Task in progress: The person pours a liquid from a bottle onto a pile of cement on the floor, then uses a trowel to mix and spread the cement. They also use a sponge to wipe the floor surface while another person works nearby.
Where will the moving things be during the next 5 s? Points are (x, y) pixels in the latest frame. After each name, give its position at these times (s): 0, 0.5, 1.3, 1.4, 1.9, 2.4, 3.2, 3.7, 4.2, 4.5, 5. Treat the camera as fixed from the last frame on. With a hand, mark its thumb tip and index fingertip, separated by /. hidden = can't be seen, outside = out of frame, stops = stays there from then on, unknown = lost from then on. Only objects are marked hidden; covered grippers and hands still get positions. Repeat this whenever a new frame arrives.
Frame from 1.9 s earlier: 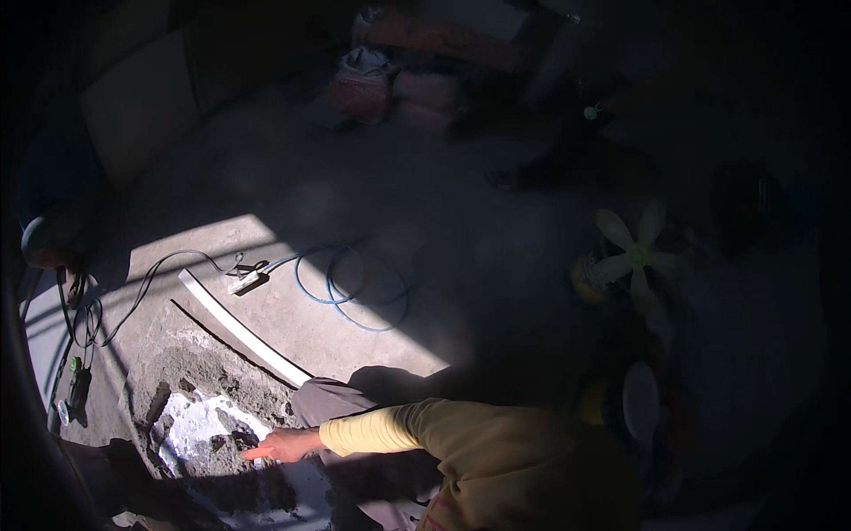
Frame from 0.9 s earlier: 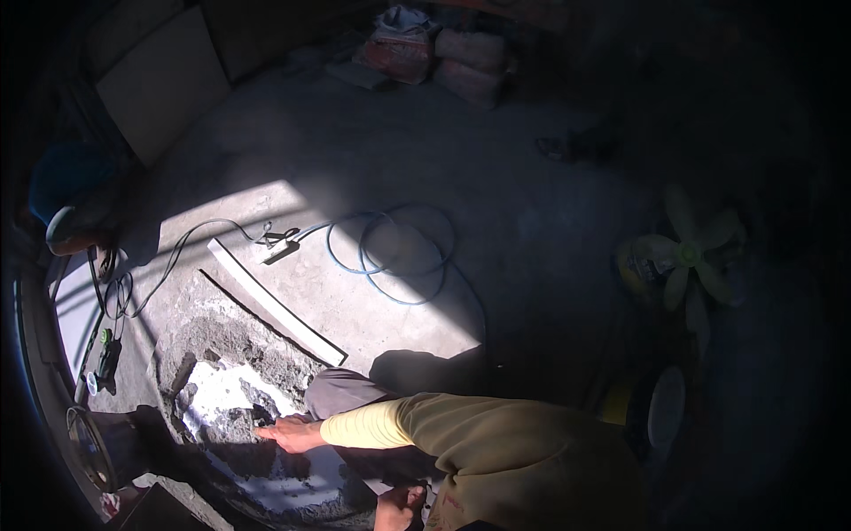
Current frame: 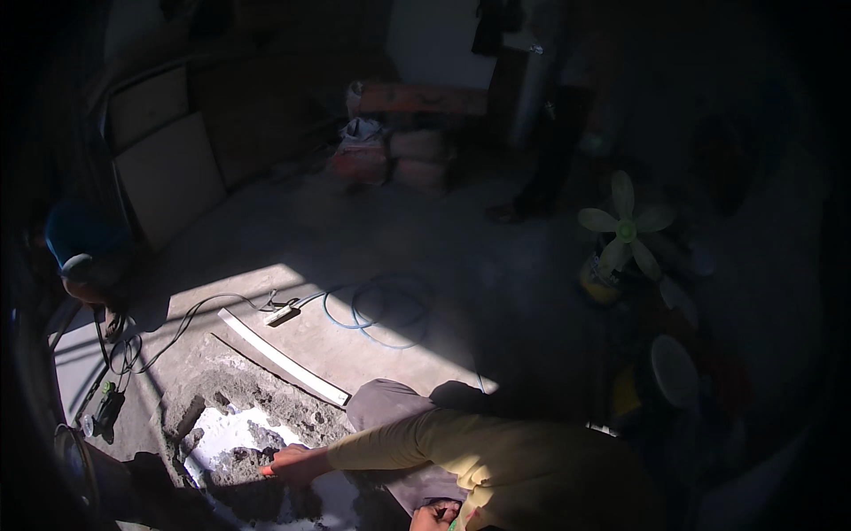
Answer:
trowel with orange handle: (266, 466) (270, 460) (267, 475) (295, 472) (250, 436) (280, 446) (307, 474) (307, 477) (315, 481) (292, 482) (291, 487)
left hand: (459, 504)/(456, 496) (463, 502)/(462, 501) (465, 510)/(463, 510) (463, 507)/(461, 508) (463, 503)/(461, 501) (460, 490)/(466, 496) (476, 494)/(468, 495) (463, 501)/(463, 499) (468, 497)/(461, 498) stops
right hand: (283, 478)/(276, 473) (298, 461)/(273, 463) (288, 485)/(289, 473) (314, 477)/(320, 464) (274, 442)/(272, 436) (291, 449)/(302, 446) (336, 480)/(322, 470) (337, 480)/(315, 469) (347, 481)/(331, 474) (328, 486)/(322, 478) (322, 486)/(308, 477)

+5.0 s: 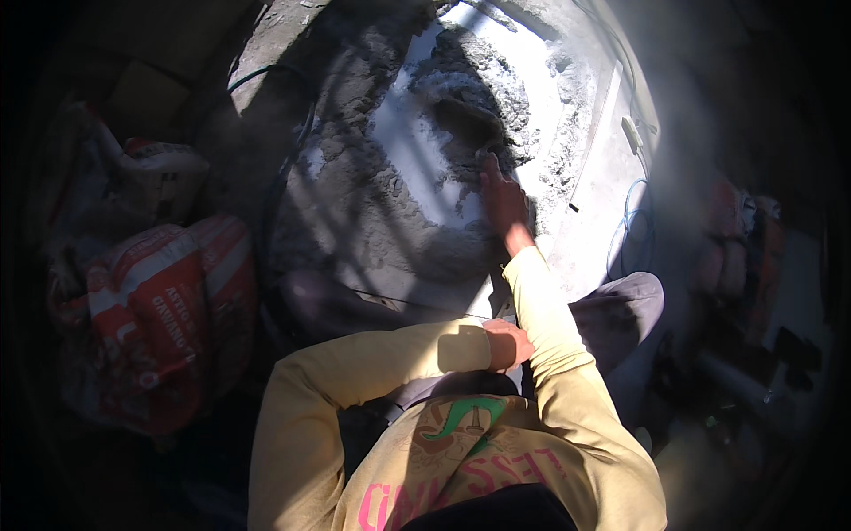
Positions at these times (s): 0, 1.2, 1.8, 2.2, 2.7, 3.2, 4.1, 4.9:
trowel with orange handle: (476, 139) (499, 147) (513, 157) (511, 121) (501, 112) (500, 133) (493, 100) (450, 129)
left hand: (510, 365)/(507, 357) (522, 340)/(517, 331) (517, 324)/(515, 306) (517, 314)/(515, 297) (509, 284)/(503, 272) (550, 218)/(537, 213) (543, 223)/(523, 233) (577, 261)/(553, 269)
right hand: (489, 181)/(493, 161) (500, 187)/(503, 175) (517, 161)/(510, 168) (502, 145)/(507, 129) (499, 162)/(501, 130) (508, 189)/(493, 193) (506, 115)/(488, 129) (467, 143)/(454, 162)

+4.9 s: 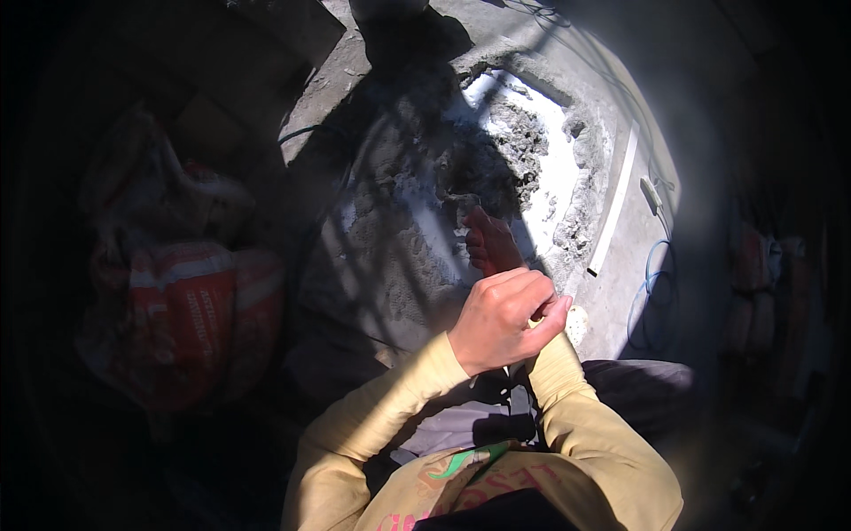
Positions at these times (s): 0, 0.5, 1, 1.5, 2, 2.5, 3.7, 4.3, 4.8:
trowel with orange handle: (465, 192) (447, 167) (446, 132) (457, 105) (473, 98) (533, 99) (517, 186) (527, 100) (509, 146)
left hand: (563, 302)/(539, 309) (554, 292)/(533, 299) (559, 298)/(537, 305) (549, 285)/(527, 292) (542, 266)/(523, 273) (539, 276)/(521, 283) (575, 322)/(556, 324) (561, 311)/(542, 316) (575, 314)/(555, 317)
right hand: (480, 206)/(469, 224) (453, 175)/(444, 192) (455, 160)/(445, 175) (463, 153)/(453, 167) (462, 123)/(452, 136) (546, 127)/(547, 126) (518, 219)/(519, 209) (529, 131)/(530, 125) (520, 182)/(509, 168)

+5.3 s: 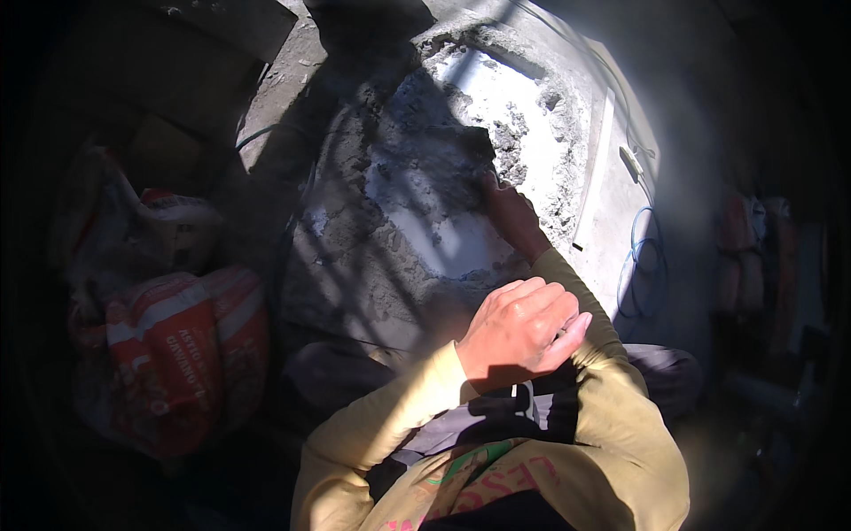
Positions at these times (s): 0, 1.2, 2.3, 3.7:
trowel with orange handle: (481, 157) (516, 118) (537, 143) (501, 148)
left hand: (579, 318)/(562, 324) (562, 342)/(543, 347) (586, 333)/(565, 333) (590, 333)/(574, 332)
right hand: (493, 194)/(492, 176) (518, 143)/(525, 142) (537, 158)/(545, 163) (511, 180)/(517, 164)

